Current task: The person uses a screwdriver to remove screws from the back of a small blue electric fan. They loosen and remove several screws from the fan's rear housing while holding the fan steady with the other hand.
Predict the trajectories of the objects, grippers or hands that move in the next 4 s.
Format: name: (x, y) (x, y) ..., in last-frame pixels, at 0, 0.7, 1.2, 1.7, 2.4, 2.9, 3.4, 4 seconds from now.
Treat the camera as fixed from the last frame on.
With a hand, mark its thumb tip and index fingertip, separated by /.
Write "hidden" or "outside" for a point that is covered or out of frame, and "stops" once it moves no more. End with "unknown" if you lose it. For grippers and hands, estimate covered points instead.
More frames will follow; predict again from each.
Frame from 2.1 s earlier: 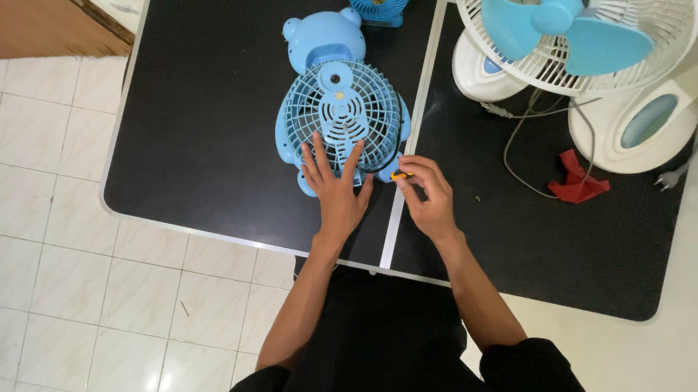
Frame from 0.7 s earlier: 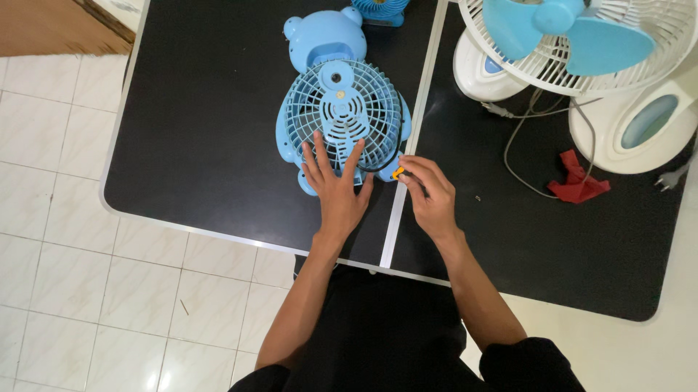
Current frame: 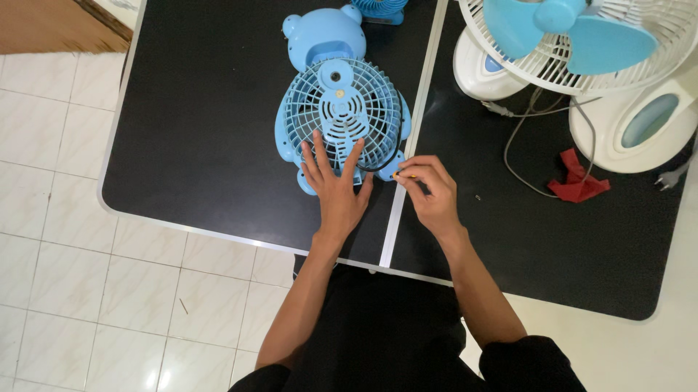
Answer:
yellow and black screwdriver: (401, 174) (400, 172) (398, 172) (400, 172) (400, 172) (407, 168) (432, 155) (421, 122)
left hand: (371, 175)/(364, 143) (371, 175)/(363, 143) (372, 175)/(364, 142) (371, 175)/(362, 141) (371, 176)/(363, 142) (371, 175)/(364, 142) (377, 175)/(366, 146) (365, 183)/(358, 165)
right hand: (398, 176)/(400, 170) (400, 176)/(400, 162) (400, 170)/(398, 164) (397, 174)/(398, 161) (398, 174)/(401, 161) (407, 171)/(408, 154) (432, 150)/(443, 130) (414, 119)/(410, 109)

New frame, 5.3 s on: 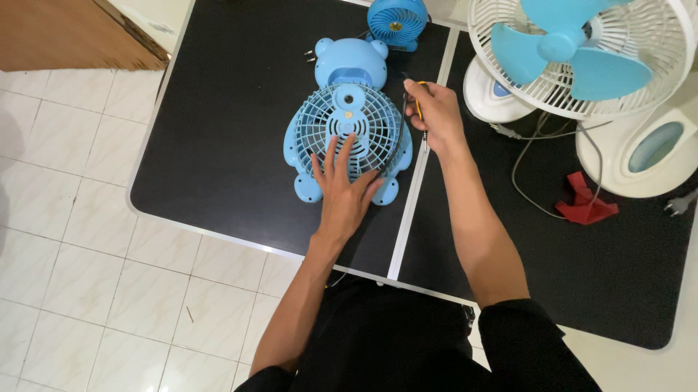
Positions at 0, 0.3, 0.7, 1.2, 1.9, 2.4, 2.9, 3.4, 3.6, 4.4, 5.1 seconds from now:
light blue bear-shaped fan: (348, 123) (347, 122) (351, 122) (359, 126) (380, 131) stops
yellow and black screwdriver: (420, 111) (423, 112) (436, 161) (444, 178) (444, 198) (450, 180) (436, 174) (424, 183) (406, 192) (390, 203) (386, 204)
left hand: (382, 185)/(376, 175) (362, 160)/(359, 154) (329, 146)/(327, 139) (332, 147)/(332, 143) (345, 130)/(347, 126) (359, 147)/(362, 130) (373, 156)/(373, 134) stops
right hand: (407, 82)/(409, 96) (415, 82)/(410, 93) (404, 125)/(403, 127) (410, 137)/(409, 144) (427, 161)/(425, 167) (448, 161)/(452, 148) (438, 171)/(445, 154) (426, 184)/(431, 166) (405, 194)/(409, 176) (386, 207)/(383, 195) (385, 212)/(384, 205)

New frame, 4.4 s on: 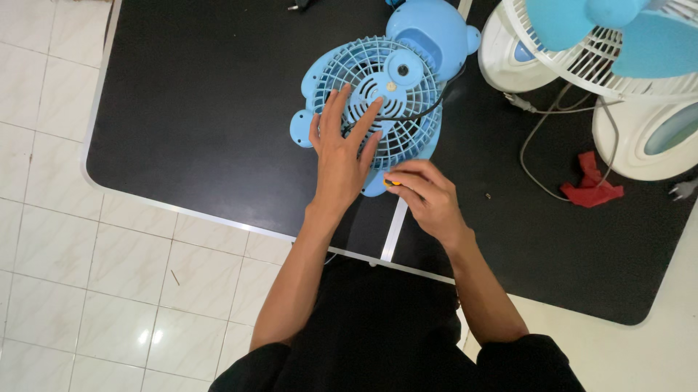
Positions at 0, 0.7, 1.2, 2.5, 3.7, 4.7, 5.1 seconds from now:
right hand: (388, 188)/(386, 175) (387, 193)/(386, 186) (386, 193)/(386, 184) (385, 190)/(385, 175) (388, 186)/(392, 175) (393, 174)/(392, 164) (393, 178)/(391, 165)

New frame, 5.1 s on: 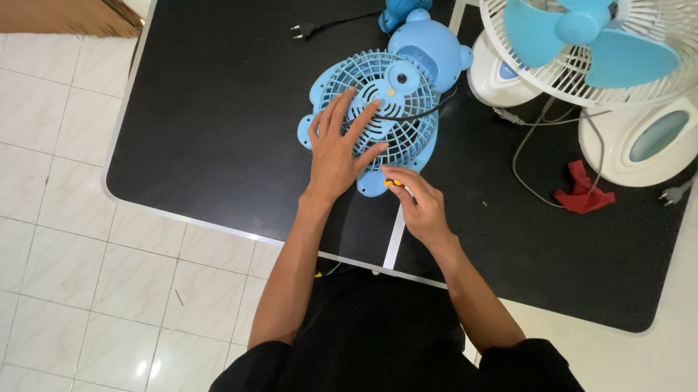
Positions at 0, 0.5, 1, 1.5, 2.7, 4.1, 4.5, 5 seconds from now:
right hand: (390, 185)/(387, 173) (392, 186)/(385, 172) (384, 192)/(390, 177) (386, 187)/(390, 184) (391, 185)/(389, 175) (389, 186)/(392, 169) (402, 182)/(404, 164) (393, 187)/(394, 170)

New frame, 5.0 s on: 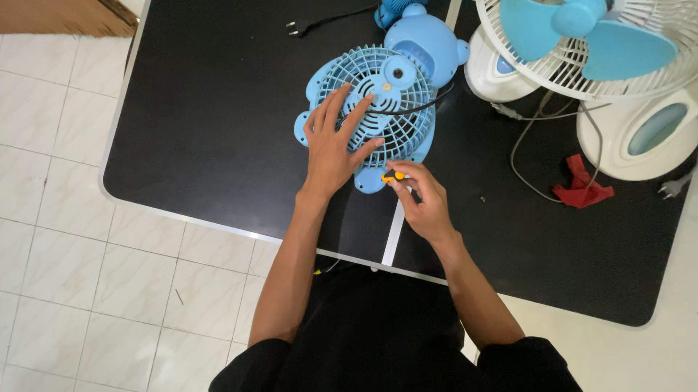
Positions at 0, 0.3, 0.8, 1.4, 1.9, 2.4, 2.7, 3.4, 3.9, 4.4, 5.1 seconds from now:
yellow and black screwdriver: (392, 176) (391, 178) (392, 180) (390, 177) (390, 179) (398, 174) (391, 176) (391, 172) (394, 175) (391, 179) (418, 166)
right hand: (392, 184)/(393, 167) (389, 184)/(389, 169) (385, 187)/(392, 174) (388, 182)/(387, 169) (386, 183)/(386, 176) (401, 176)/(401, 163) (393, 180)/(392, 166) (394, 177)/(391, 171) (392, 180)/(392, 166) (391, 183)/(391, 172) (415, 169)/(423, 150)

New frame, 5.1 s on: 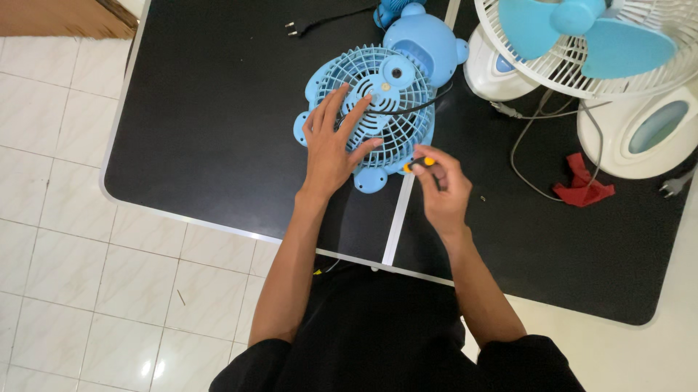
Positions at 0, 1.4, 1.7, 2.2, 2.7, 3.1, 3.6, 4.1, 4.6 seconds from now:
yellow and black screwdriver: (418, 164) (423, 161) (423, 157) (419, 157) (409, 156) (413, 158) (404, 156) stops
left hand: (382, 145)/(367, 101) (361, 153)/(346, 120) (365, 168)/(334, 141) (374, 177)/(339, 144) stops
right hand: (415, 168)/(423, 149) (425, 166)/(435, 149) (426, 162)/(436, 147) (419, 162)/(429, 145) (402, 162)/(416, 147) (400, 158)/(422, 152) (396, 161)/(408, 147) stops

